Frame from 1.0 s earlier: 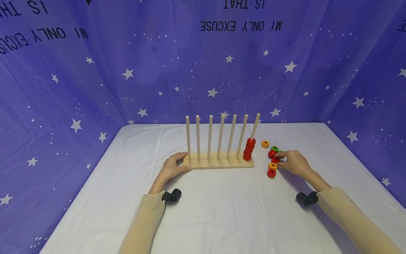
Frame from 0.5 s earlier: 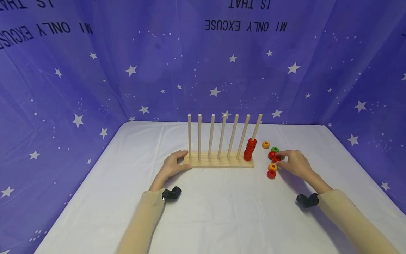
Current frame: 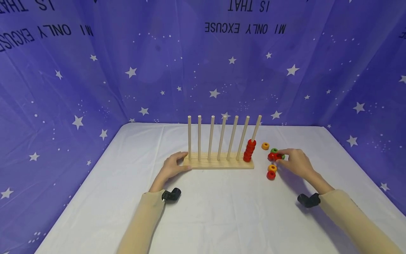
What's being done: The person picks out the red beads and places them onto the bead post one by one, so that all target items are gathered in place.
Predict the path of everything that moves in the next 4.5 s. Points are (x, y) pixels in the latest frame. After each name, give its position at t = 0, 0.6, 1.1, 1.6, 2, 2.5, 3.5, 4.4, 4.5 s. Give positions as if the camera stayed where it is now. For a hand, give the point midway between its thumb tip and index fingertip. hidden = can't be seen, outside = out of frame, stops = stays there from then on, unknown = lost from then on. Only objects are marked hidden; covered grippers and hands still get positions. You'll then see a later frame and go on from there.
red bead: (277, 157) (278, 151) (281, 145) (281, 137) (279, 133) (275, 127) (266, 114) (260, 114) (260, 115)
right hand: (278, 158) (278, 152) (281, 146) (281, 138) (279, 134) (275, 128) (265, 114) (259, 115) (259, 116)

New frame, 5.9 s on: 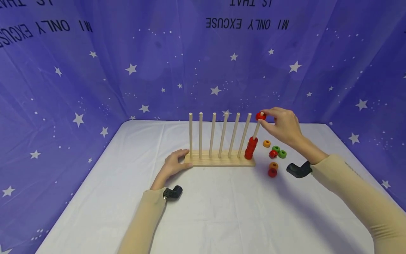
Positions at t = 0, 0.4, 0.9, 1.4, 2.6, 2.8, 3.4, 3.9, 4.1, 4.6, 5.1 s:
red bead: (261, 116) (259, 120) (258, 125) (256, 129) (254, 136) stops
right hand: (259, 117) (259, 121) (257, 127) (255, 131) (256, 139) (259, 142) (265, 145) (272, 147) (274, 147) (273, 152) (272, 153)

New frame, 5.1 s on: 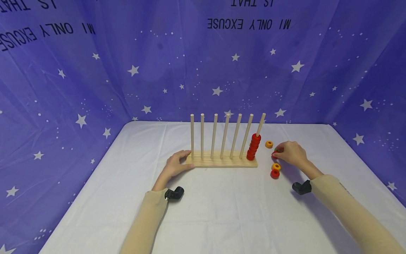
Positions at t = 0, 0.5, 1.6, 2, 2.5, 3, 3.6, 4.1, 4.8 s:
red bead: (275, 155) (275, 156) (276, 155) (275, 151) (275, 142) (274, 134) (276, 125) (273, 121) (272, 115)
right hand: (275, 154) (275, 156) (276, 157) (276, 153) (275, 143) (273, 134) (275, 124) (274, 121) (271, 115)

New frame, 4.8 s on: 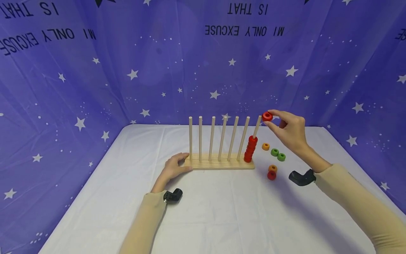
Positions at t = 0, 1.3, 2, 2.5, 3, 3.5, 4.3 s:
red bead: (267, 116) (260, 117) (259, 118) (258, 121) (258, 125) (256, 130) (255, 134)
right hand: (267, 117) (259, 118) (259, 119) (258, 122) (258, 125) (256, 131) (255, 135)

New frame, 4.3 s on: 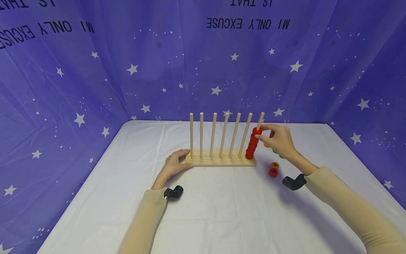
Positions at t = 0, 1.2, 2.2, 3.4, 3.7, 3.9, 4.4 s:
right hand: (257, 132) (264, 143) (275, 163) (273, 174) (273, 174) (273, 173) (273, 167)

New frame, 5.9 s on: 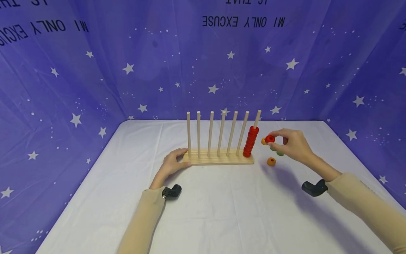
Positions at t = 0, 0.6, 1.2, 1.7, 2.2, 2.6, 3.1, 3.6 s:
red bead: (270, 139) (270, 127) (269, 117) (267, 111) (262, 110) (260, 109) (258, 115) (257, 120)
right hand: (270, 141) (270, 128) (269, 119) (267, 112) (262, 110) (260, 111) (258, 116) (256, 121)

